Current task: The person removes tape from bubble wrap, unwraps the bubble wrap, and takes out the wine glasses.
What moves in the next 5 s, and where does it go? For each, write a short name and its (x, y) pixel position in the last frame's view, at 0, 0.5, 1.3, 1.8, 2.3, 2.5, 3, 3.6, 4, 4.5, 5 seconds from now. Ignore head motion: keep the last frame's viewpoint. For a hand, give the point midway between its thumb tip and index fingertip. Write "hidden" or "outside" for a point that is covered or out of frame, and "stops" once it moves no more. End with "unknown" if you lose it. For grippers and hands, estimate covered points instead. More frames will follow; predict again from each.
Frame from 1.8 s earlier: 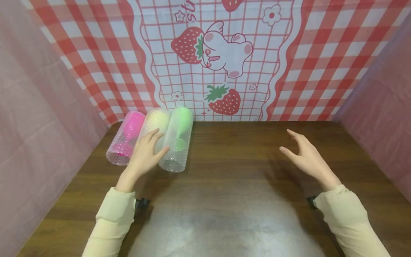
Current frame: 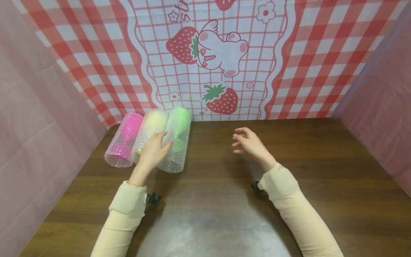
green plastic wine glass: (179, 129) (179, 129) (179, 129) (181, 129) (183, 130) (184, 130) (190, 133) (199, 137) (200, 138) (204, 141) (211, 143)
clear bubble wrap sheet: (175, 142) (175, 142) (175, 142) (178, 141) (181, 142) (182, 143) (188, 146) (197, 151) (198, 153) (203, 156) (209, 159)
right hand: (238, 133) (226, 134) (198, 146) (194, 148) (194, 148) (196, 147) (201, 145) (208, 144) (211, 146) (215, 149) (220, 152)

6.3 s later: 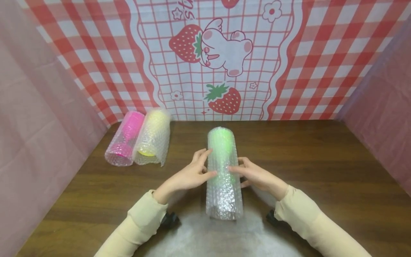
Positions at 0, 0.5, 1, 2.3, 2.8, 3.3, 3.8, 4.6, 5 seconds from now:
green plastic wine glass: (223, 155) (227, 162) (228, 166) (226, 165) stops
clear bubble wrap sheet: (223, 174) (227, 182) (228, 187) (226, 189) stops
left hand: (218, 159) (223, 168) (224, 173) (220, 149) (228, 148) (226, 147) (221, 146) stops
right hand: (236, 162) (240, 168) (241, 172) (238, 154) (235, 155) stops

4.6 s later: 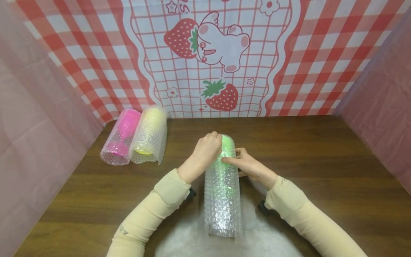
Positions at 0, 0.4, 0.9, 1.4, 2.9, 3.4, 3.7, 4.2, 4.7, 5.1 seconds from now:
left hand: (221, 143) (219, 142) (219, 141) (223, 141) (212, 137) stops
right hand: (232, 154) (233, 154) (234, 155) (233, 155) (233, 155) (234, 155) (234, 153) (229, 140) stops

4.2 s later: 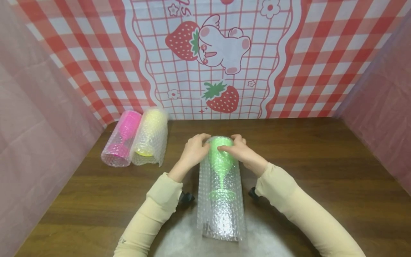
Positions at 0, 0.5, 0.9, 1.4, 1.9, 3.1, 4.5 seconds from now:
green plastic wine glass: (222, 165) (222, 165) (222, 166) (223, 167) (224, 167) (227, 167) (230, 168)
left hand: (213, 139) (213, 139) (211, 137) (209, 136) (206, 138) (205, 142) (203, 144)
right hand: (230, 142) (226, 143) (228, 143) (230, 144) (232, 145) (236, 145) (241, 146)

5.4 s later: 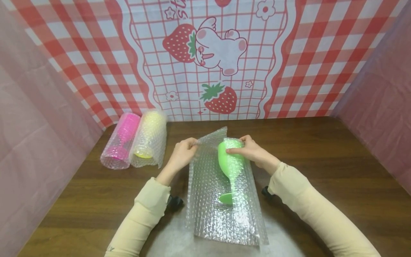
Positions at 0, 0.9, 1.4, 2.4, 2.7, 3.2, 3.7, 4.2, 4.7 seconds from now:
left hand: (203, 144) (202, 141) (202, 141) (199, 141) (198, 142) (196, 142) (195, 142) (192, 140) (190, 139)
right hand: (238, 146) (236, 146) (237, 146) (244, 143) (245, 143) (248, 146) (251, 146) (254, 146) (258, 146)

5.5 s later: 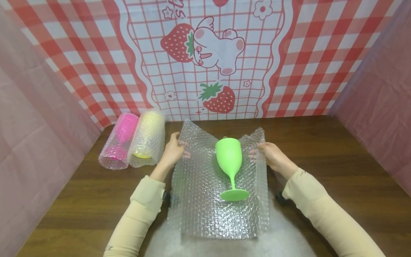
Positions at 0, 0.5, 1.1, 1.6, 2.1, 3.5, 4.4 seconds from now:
clear bubble wrap sheet: (220, 186) (219, 186) (221, 185) (223, 184) stops
right hand: (259, 146) (261, 148) (264, 148) (263, 147) (269, 138) (246, 148) (236, 159)

